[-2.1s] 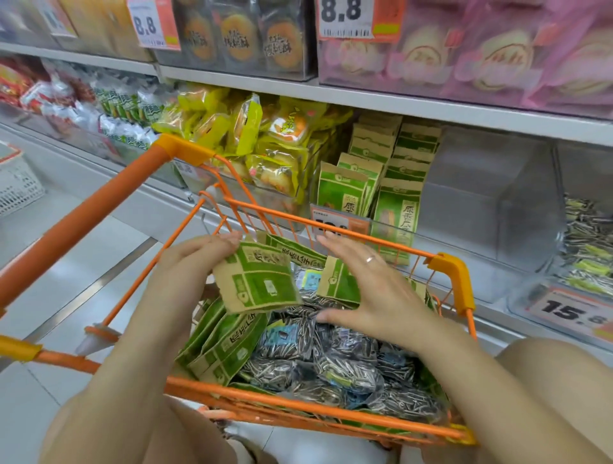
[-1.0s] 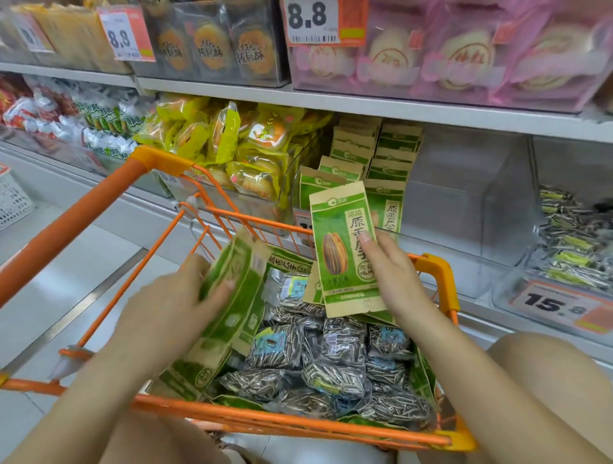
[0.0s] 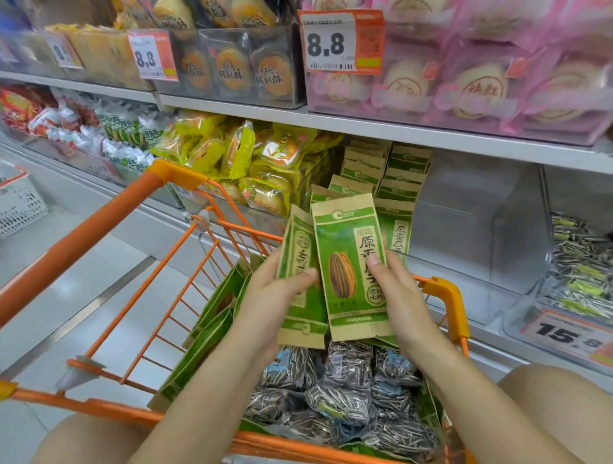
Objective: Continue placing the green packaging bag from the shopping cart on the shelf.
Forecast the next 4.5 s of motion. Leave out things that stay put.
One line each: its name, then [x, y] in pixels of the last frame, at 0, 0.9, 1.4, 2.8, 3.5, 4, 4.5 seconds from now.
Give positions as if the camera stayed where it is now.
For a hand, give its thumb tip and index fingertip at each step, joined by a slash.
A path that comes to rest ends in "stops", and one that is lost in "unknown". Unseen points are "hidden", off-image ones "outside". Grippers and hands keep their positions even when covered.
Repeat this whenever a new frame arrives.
green sunflower seed bag: [351, 267] [354, 308] [380, 241] hidden hidden hidden hidden
green sunflower seed bag: [303, 277] [316, 272] [344, 249] [383, 227] [392, 215] [393, 220] [383, 229]
left hand: [322, 278]/[310, 246] [270, 225]/[242, 201] [341, 256]/[337, 253] [348, 254]/[323, 233] stops
right hand: [366, 254]/[360, 243] [345, 276]/[347, 254] [358, 258]/[358, 241] [383, 237]/[386, 237] [392, 224]/[403, 203] [392, 232]/[408, 189] [379, 244]/[398, 196]

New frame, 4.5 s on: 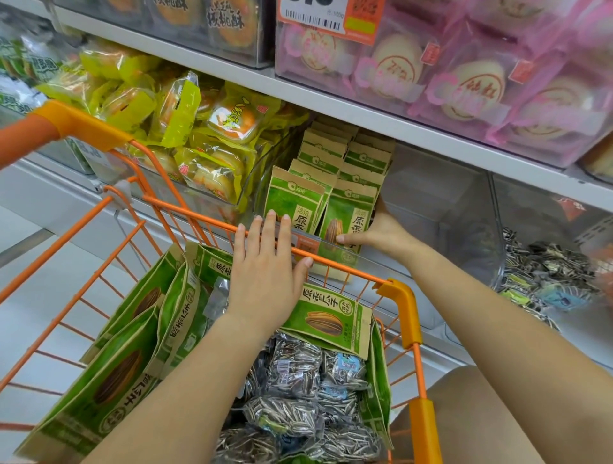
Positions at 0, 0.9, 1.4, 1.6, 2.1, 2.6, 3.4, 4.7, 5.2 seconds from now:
green sunflower seed bag: [345, 228] [354, 205] [347, 225] [352, 235] [352, 235] [352, 235] [352, 235] hidden hidden
green sunflower seed bag: [328, 319] [328, 319] [328, 319] [328, 319] [300, 312] [315, 370] [330, 301] hidden [351, 222]
green sunflower seed bag: [179, 318] [179, 318] [179, 318] [179, 318] [179, 318] [183, 321] [209, 327] [357, 279] [396, 196]
left hand: [307, 253]/[278, 222] [307, 253]/[280, 222] [307, 254]/[280, 223] [309, 252]/[286, 216] [148, 251]/[149, 249] [162, 338]/[160, 307] [195, 302]/[200, 303] [339, 219]/[320, 212] [334, 276]/[327, 252]
right hand: [336, 242]/[359, 192] [339, 229]/[363, 194] [342, 221]/[356, 209] [385, 207]/[401, 191] [294, 355]/[303, 284] [288, 378]/[297, 319] [341, 271]/[350, 272] [391, 236]/[391, 232] [423, 190]/[425, 187]

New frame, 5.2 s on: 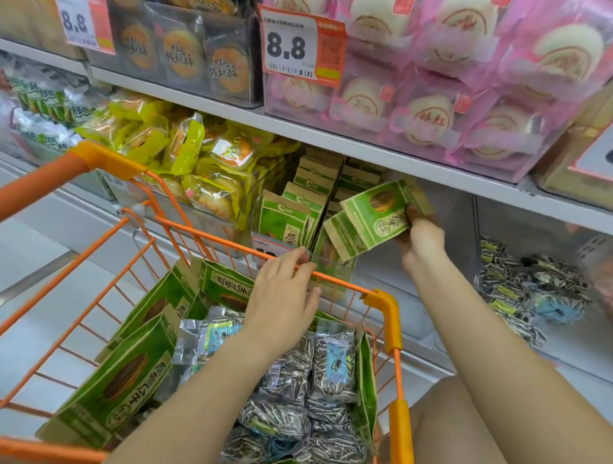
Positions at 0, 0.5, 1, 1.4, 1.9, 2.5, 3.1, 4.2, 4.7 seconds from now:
green sunflower seed bag: hidden hidden hidden [340, 244] [336, 229] [355, 230] hidden hidden hidden
green sunflower seed bag: [343, 237] [328, 239] hidden hidden hidden hidden hidden hidden hidden
green sunflower seed bag: [383, 212] [351, 254] [335, 280] [271, 239] [264, 240] [326, 203] [345, 252] [338, 245] [338, 242]
left hand: [320, 285]/[315, 264] [313, 290]/[314, 263] [343, 276]/[337, 257] [277, 231]/[267, 225] [267, 229]/[258, 226] [320, 205]/[318, 186] [329, 223]/[345, 186] [330, 222]/[338, 212] [325, 231]/[344, 205]
right hand: [406, 206]/[406, 203] [375, 230]/[375, 249] [368, 224]/[353, 239] [338, 270]/[350, 271] [332, 256]/[356, 260] [341, 250]/[347, 234] [373, 242]/[361, 245] [378, 215]/[354, 229] [396, 204]/[366, 215]

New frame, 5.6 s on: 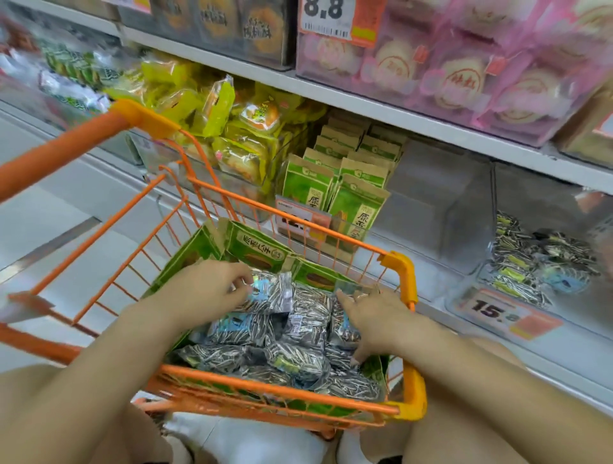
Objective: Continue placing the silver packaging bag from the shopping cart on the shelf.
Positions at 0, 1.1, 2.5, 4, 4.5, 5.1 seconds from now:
silver sunflower seed bag: [261, 292] [249, 243] [337, 230] [610, 294] [575, 301] [570, 306]
left hand: [253, 283]/[254, 279] [250, 231]/[255, 228] [292, 252]/[346, 202] [495, 268]/[452, 258] [479, 268]/[449, 278] [482, 270]/[447, 280]
right hand: [346, 356]/[334, 280] [270, 261]/[284, 204] [360, 216]/[324, 219] [606, 318]/outside [569, 320]/[591, 266] [563, 323]/[603, 290]

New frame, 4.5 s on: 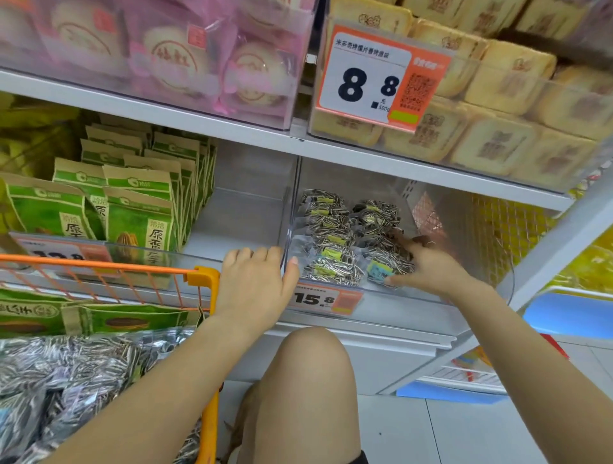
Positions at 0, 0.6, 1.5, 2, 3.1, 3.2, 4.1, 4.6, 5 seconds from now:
silver sunflower seed bag: hidden hidden [49, 413] outside outside [25, 305] [90, 256] hidden hidden
silver sunflower seed bag: hidden hidden hidden hidden outside outside outside [78, 314] [120, 301]
left hand: [289, 260]/[269, 277] [291, 262]/[268, 279] [95, 309]/[119, 284] outside outside outside outside [71, 255]/[69, 265] [58, 332]/[108, 257]
right hand: [384, 281]/[393, 227] [382, 284]/[408, 244] [294, 265]/[297, 242] [130, 365]/[36, 374] [8, 344]/[30, 308] [79, 291]/[103, 279] [137, 265]/[138, 257] [60, 305]/[73, 286] [124, 303]/[144, 269]

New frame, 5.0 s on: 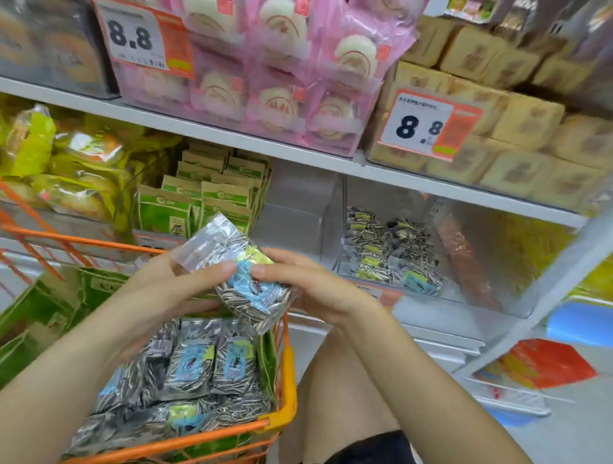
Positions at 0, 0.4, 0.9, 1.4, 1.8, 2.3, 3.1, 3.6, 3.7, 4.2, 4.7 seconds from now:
silver sunflower seed bag: [244, 275] [419, 274] [446, 273] [435, 282] [433, 282] [426, 283] [426, 283] [426, 283] [426, 283] [426, 283] hidden
left hand: [238, 280]/[241, 242] [385, 250]/[362, 225] [354, 263]/[332, 253] [350, 263]/[333, 252] [350, 264]/[332, 252] [351, 264]/[332, 252] [351, 263]/[332, 255] [351, 262]/[333, 255] [354, 261]/[336, 249] [156, 355]/[150, 331] [103, 365]/[105, 339]
right hand: [245, 277]/[240, 259] [425, 297]/[405, 246] [462, 290]/[433, 244] [444, 299]/[421, 257] [442, 274]/[431, 267] [451, 269]/[458, 280] [434, 250]/[434, 269] [449, 243]/[447, 255] [438, 239]/[435, 243] [252, 315]/[259, 308] [169, 448]/[127, 402]

